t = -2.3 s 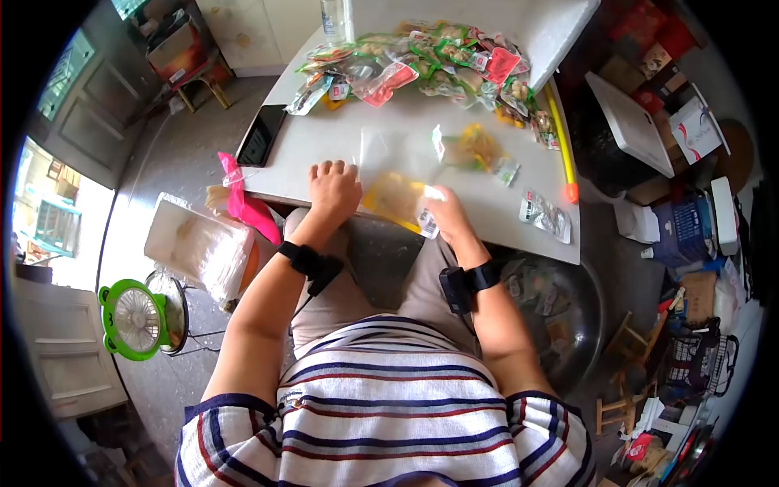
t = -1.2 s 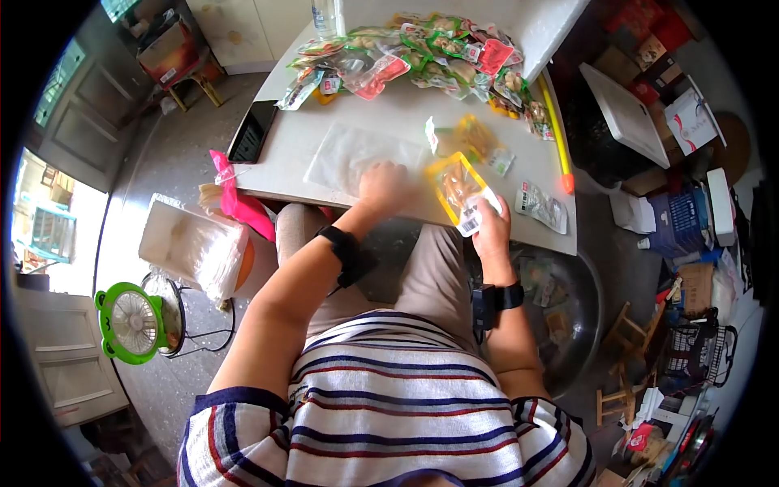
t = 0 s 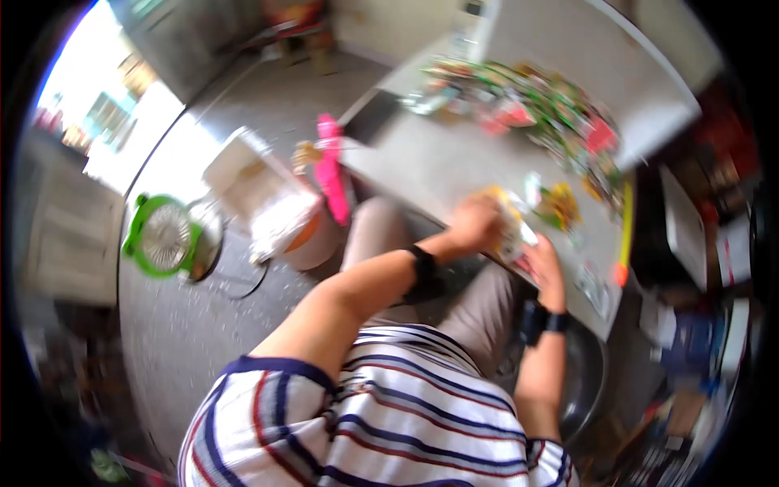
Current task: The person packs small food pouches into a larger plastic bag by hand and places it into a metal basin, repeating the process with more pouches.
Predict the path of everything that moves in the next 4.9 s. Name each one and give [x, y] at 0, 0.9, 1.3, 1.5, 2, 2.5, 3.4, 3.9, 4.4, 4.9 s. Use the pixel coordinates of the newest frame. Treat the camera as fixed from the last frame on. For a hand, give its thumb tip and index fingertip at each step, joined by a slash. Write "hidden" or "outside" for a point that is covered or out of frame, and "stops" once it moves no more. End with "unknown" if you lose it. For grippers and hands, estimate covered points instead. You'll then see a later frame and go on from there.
clear plastic bag: [465, 183] [467, 185] [474, 182] [473, 183] [473, 188] [477, 189] [477, 193] [471, 190] [477, 184] [479, 180]
yellow food pouch: [506, 222] [470, 180] stops
yellow food pouch: [560, 209] [560, 209] [562, 203] [560, 199] [578, 227] [508, 250] [480, 212] [453, 187] stops
left hand: [499, 227]/[490, 225] [497, 232]/[497, 223] [495, 233]/[497, 226] [493, 232]/[497, 226] [485, 237]/[485, 230] [483, 227]/[486, 219] [486, 239]/[488, 235] stops
right hand: [522, 242]/[521, 237] [514, 216]/[511, 209] [564, 214]/[578, 205] [561, 212]/[570, 208] [598, 226]/[596, 225] [530, 240]/[529, 240] [515, 241]/[516, 233] [500, 219]/[494, 217] [585, 201]/[589, 197] [587, 190]/[587, 188]

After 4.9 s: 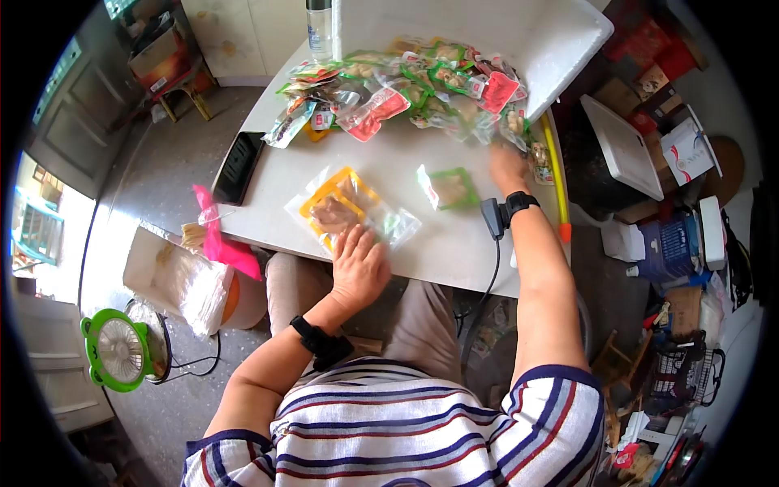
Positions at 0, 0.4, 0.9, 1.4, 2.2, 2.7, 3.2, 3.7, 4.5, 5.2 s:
clear plastic bag: [351, 212] [351, 220] [343, 242] [343, 242] [356, 225] [353, 227] [358, 234] [358, 236] [374, 277] [543, 370]
yellow food pouch: [359, 198] [359, 198] [359, 198] [359, 198] [360, 200] [358, 202] [363, 205] [363, 210] [348, 257] [525, 353]
yellow food pouch: [337, 219] [337, 219] [337, 219] [337, 219] [338, 218] [336, 221] [340, 224] [339, 229] [338, 269] [523, 361]
yellow pouch with orange food: [505, 146] [501, 197] [454, 257] [423, 311] [437, 284] [422, 273] [375, 248] [372, 239] [359, 294] [536, 368]
left hand: [383, 262]/[382, 245] [382, 263]/[381, 248] [432, 303]/[434, 265] [394, 300]/[405, 276] [381, 262]/[373, 259] [385, 265]/[379, 264] [392, 280]/[387, 279] [391, 298]/[399, 279] [367, 250]/[379, 237] [338, 304]/[344, 293]
right hand: [498, 156]/[498, 153] [517, 181]/[516, 182] [497, 242]/[486, 247] [477, 288]/[468, 293] [466, 289]/[465, 280] [447, 277]/[445, 270] [409, 255]/[404, 254] [409, 254]/[402, 250] [430, 247]/[452, 204] [552, 367]/[552, 365]

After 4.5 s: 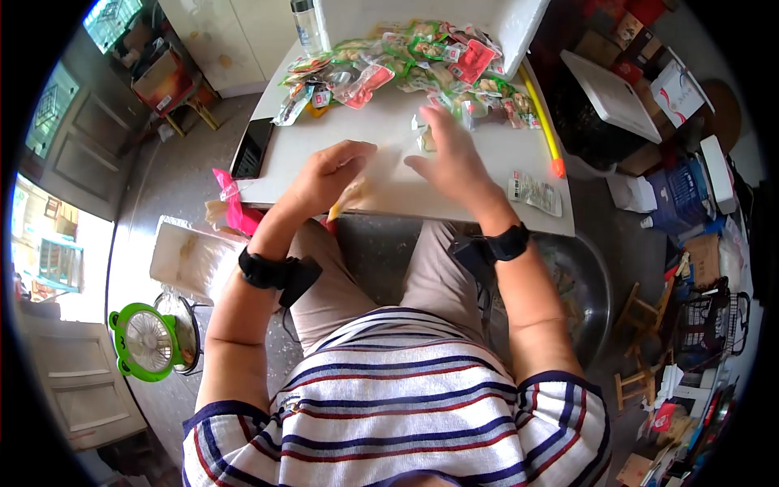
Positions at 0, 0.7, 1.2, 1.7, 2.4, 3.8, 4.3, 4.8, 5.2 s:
clear plastic bag: [371, 189] [550, 271] [551, 326] [551, 342] hidden hidden hidden hidden hidden
yellow food pouch: [353, 195] [546, 273] [548, 326] hidden hidden hidden hidden hidden hidden
yellow food pouch: [344, 201] [547, 276] [545, 327] hidden hidden hidden hidden hidden hidden
yellow pouch with orange food: [358, 195] [540, 276] [547, 329] hidden hidden hidden hidden hidden hidden
clear plastic bag: hidden hidden hidden hidden hidden [220, 273] [207, 201] [357, 172] [361, 170]
left hand: [362, 164]/[371, 154] [353, 254]/[357, 245] [359, 268]/[361, 260] [361, 269]/[362, 261] [317, 235]/[315, 228] [208, 277]/[210, 281] [219, 206]/[221, 209] [374, 188]/[365, 192] [340, 163]/[340, 170]
right hand: [415, 157]/[423, 115] [563, 280]/[563, 278] [558, 329]/[558, 333] [528, 348]/[530, 347] [532, 255]/[533, 249] [429, 239]/[430, 233] [401, 215]/[400, 206] [369, 173]/[365, 178] [380, 171]/[379, 174]

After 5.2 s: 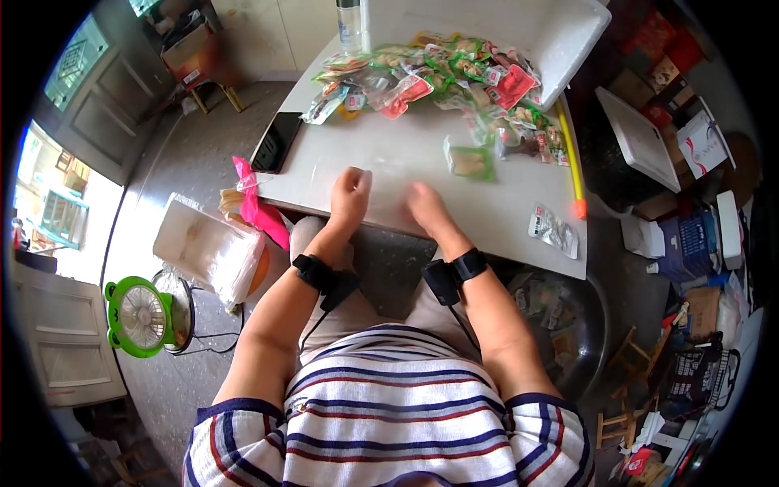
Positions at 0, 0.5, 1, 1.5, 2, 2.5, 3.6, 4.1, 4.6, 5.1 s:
clear plastic bag: [388, 185] [382, 172] [381, 175] [383, 174] [388, 178] [390, 178] [388, 178] [356, 175] [352, 177] [369, 171]
green pouch with pale food: [470, 161] [467, 154] [467, 184] [461, 180] [442, 195] [424, 196] [402, 181] [393, 183] [391, 181] [383, 170]
left hand: [367, 174]/[366, 182] [383, 189]/[380, 189] [386, 192]/[382, 192] [392, 192]/[387, 193] [410, 198]/[403, 197] [413, 199]/[408, 194] [392, 194]/[387, 181] [353, 195]/[353, 181] [396, 215]/[395, 199] [391, 214]/[392, 208]
right hand: [407, 189]/[405, 192] [448, 167]/[458, 159] [500, 193]/[503, 186] [477, 191]/[482, 177] [466, 203]/[466, 193] [441, 192]/[437, 183] [424, 182]/[423, 175] [415, 185]/[412, 175] [414, 190]/[412, 181] [409, 183]/[407, 180]

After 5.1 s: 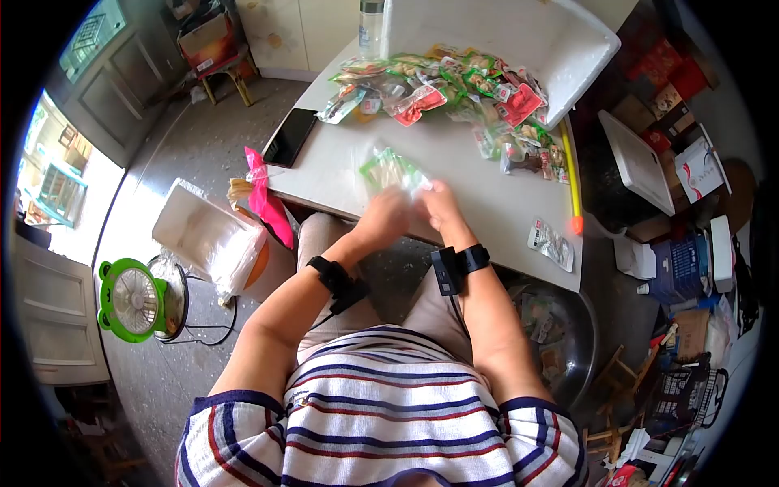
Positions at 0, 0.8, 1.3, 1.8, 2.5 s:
clear plastic bag: [383, 173] [371, 163] [379, 160] stops
green pouch with pale food: [394, 174] [382, 163] stops
green-edged food pouch: hidden [464, 108] [464, 108] [462, 105] [453, 139]
left hand: [401, 215]/[403, 210] [401, 204]/[402, 193] [402, 205]/[403, 199] stops
right hand: [419, 188]/[417, 185] [459, 166]/[457, 164] [484, 135]/[490, 131] [467, 122]/[469, 118] [463, 139]/[466, 138]

